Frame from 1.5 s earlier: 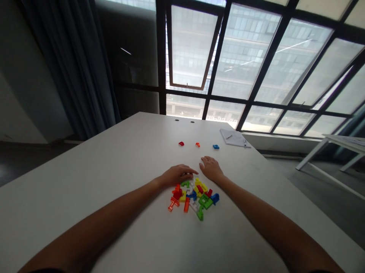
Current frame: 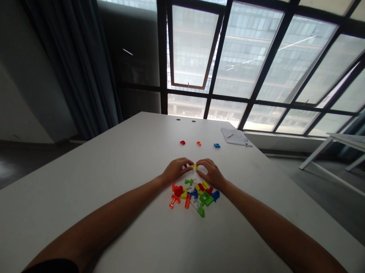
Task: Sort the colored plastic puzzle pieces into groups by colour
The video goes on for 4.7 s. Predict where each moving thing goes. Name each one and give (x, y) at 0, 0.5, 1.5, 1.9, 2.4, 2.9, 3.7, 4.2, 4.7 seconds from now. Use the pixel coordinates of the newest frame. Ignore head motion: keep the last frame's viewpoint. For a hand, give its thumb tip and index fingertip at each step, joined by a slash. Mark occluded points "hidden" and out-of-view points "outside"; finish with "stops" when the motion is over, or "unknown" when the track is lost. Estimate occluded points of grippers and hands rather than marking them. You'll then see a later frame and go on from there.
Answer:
yellow T-shaped puzzle piece: (194, 167) (196, 165) (198, 150) (198, 151) (202, 156) stops
green T-shaped puzzle piece: (189, 182) (189, 182) (189, 182) (189, 182) (189, 182) (191, 168) (196, 169) (199, 166) (201, 166)
left hand: (193, 168)/(194, 165) (192, 167)/(192, 164) (189, 166)/(190, 166) (189, 168)/(190, 168) (188, 180)/(191, 177) (189, 171)/(189, 169) (193, 171)/(193, 168) (190, 169)/(192, 167) (189, 169)/(191, 166)
right hand: (198, 170)/(196, 166) (198, 170)/(197, 164) (204, 158)/(204, 157) (199, 155)/(198, 149) (206, 169)/(201, 167) (196, 179)/(195, 175) (198, 174)/(198, 167) (201, 171)/(201, 165) (203, 169)/(203, 166)

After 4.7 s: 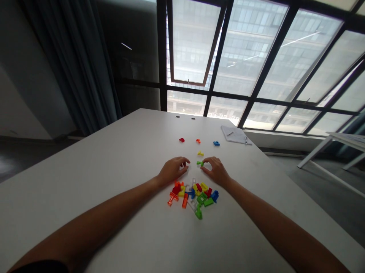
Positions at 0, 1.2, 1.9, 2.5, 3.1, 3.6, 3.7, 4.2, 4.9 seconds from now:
green T-shaped puzzle piece: (200, 164) (182, 149) stops
white puzzle piece: (194, 181) (194, 181) (194, 169) (195, 169) (195, 169) (222, 156) stops
white puzzle piece: (188, 187) (188, 187) (188, 187) (188, 187) (188, 187) (188, 187) (188, 187) (189, 183) (196, 167)
left hand: (187, 167)/(189, 164) (180, 153)/(179, 148) (192, 171)/(194, 168) (192, 170)/(192, 166) (193, 171)/(192, 166) (190, 169)/(191, 171) (191, 171)/(192, 171) (186, 186)/(190, 182) (194, 171)/(195, 167)
right hand: (202, 167)/(202, 164) (199, 173)/(193, 171) (197, 172)/(196, 169) (199, 171)/(197, 168) (199, 169)/(198, 166) (223, 157)/(223, 155) (222, 157)/(222, 153) (203, 167)/(199, 164) (198, 169)/(196, 168)

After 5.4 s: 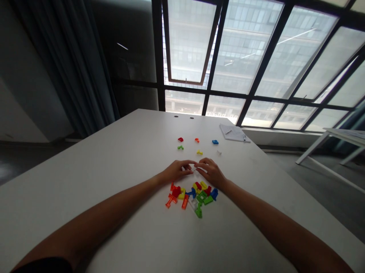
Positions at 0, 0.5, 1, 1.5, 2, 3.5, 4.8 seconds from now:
white puzzle piece: (193, 166) (194, 164) (225, 152) stops
yellow puzzle piece: (196, 187) (196, 187) (196, 187) (196, 187) (196, 187) (195, 165) (202, 154)
red T-shaped puzzle piece: (198, 185) (198, 185) (198, 185) (198, 185) (198, 185) (198, 185) (191, 183)
left hand: (193, 172)/(197, 165) (193, 169)/(193, 162) (191, 169)/(193, 165) (191, 171)/(193, 170) (194, 187)/(197, 182) (192, 167)/(192, 164) (193, 179)/(196, 177)
right hand: (198, 169)/(194, 167) (197, 171)/(196, 166) (226, 151)/(226, 152) (223, 157)/(219, 154) (202, 175)/(200, 178) (197, 171)/(197, 163) (203, 165)/(200, 164)

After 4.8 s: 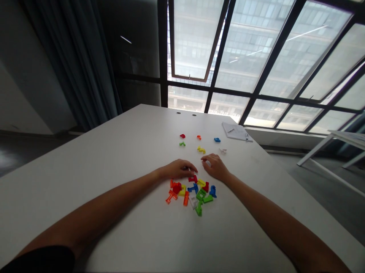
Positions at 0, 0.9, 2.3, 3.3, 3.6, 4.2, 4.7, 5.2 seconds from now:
red T-shaped puzzle piece: (193, 178) (195, 166) (180, 135) stops
small orange puzzle piece: (172, 184) (172, 184) (172, 184) (178, 174) (190, 161) (194, 160) stops
left hand: (194, 175)/(197, 173) (192, 168)/(194, 160) (179, 139)/(178, 136) (178, 179)/(175, 176) (189, 165)/(188, 161) (192, 164)/(190, 160) stops
right hand: (204, 162)/(201, 161) (198, 176)/(196, 163) (199, 167)/(196, 164) (198, 170)/(194, 170) (194, 168)/(192, 160) (199, 164)/(197, 159) stops

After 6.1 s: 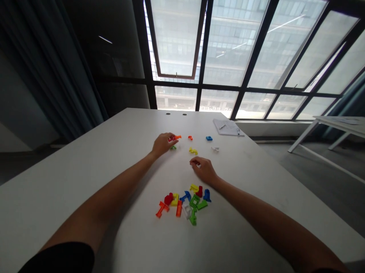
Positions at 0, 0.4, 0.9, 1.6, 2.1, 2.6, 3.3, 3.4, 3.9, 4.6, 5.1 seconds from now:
small orange puzzle piece: (177, 137) (188, 142) (189, 140) stops
red puzzle piece with square hole: (169, 199) (169, 199) (169, 199) (169, 199) (171, 187) (184, 169) (184, 166) (184, 166) (174, 154) (167, 140) (168, 139)
left hand: (178, 140)/(175, 138) (187, 143)/(185, 141) (188, 142)/(187, 142) (182, 161)/(188, 160) (173, 196)/(175, 189) (184, 173)/(185, 167) (183, 172)/(183, 165) (183, 170)/(182, 164) (175, 158)/(173, 153) (167, 142)/(165, 141) (170, 167)/(169, 167)
right hand: (193, 164)/(190, 164) (192, 165)/(189, 165) (191, 166)/(188, 166) (191, 174)/(184, 175) (190, 174)/(185, 175) (187, 174)/(186, 168) (188, 170)/(186, 166) (188, 169)/(186, 166) (190, 167)/(186, 159) (188, 169)/(184, 166) (188, 170)/(185, 170)

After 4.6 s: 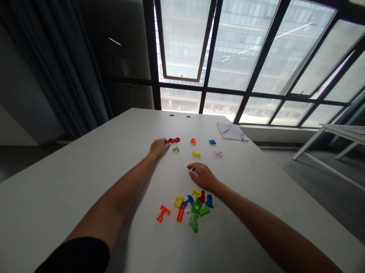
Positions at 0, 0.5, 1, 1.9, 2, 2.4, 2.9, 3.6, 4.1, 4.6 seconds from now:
orange T-shaped puzzle piece: (164, 213) (164, 213) (174, 195) (190, 167) (189, 167) (189, 167) (199, 145) (195, 140) stops
left hand: (170, 144)/(168, 142) (173, 169)/(172, 169) (178, 195)/(179, 192) (189, 173)/(188, 161) (189, 173)/(189, 164) (189, 173)/(188, 165) (184, 173)/(191, 169) (183, 175)/(191, 173) (184, 182)/(192, 184) (196, 195)/(197, 191)
right hand: (191, 173)/(187, 169) (191, 173)/(187, 173) (190, 173)/(187, 174) (193, 171)/(192, 168) (194, 171)/(192, 168) (194, 170)/(194, 167) (202, 147)/(202, 147) (200, 140)/(199, 139) (199, 164)/(194, 163) (198, 178)/(193, 178)

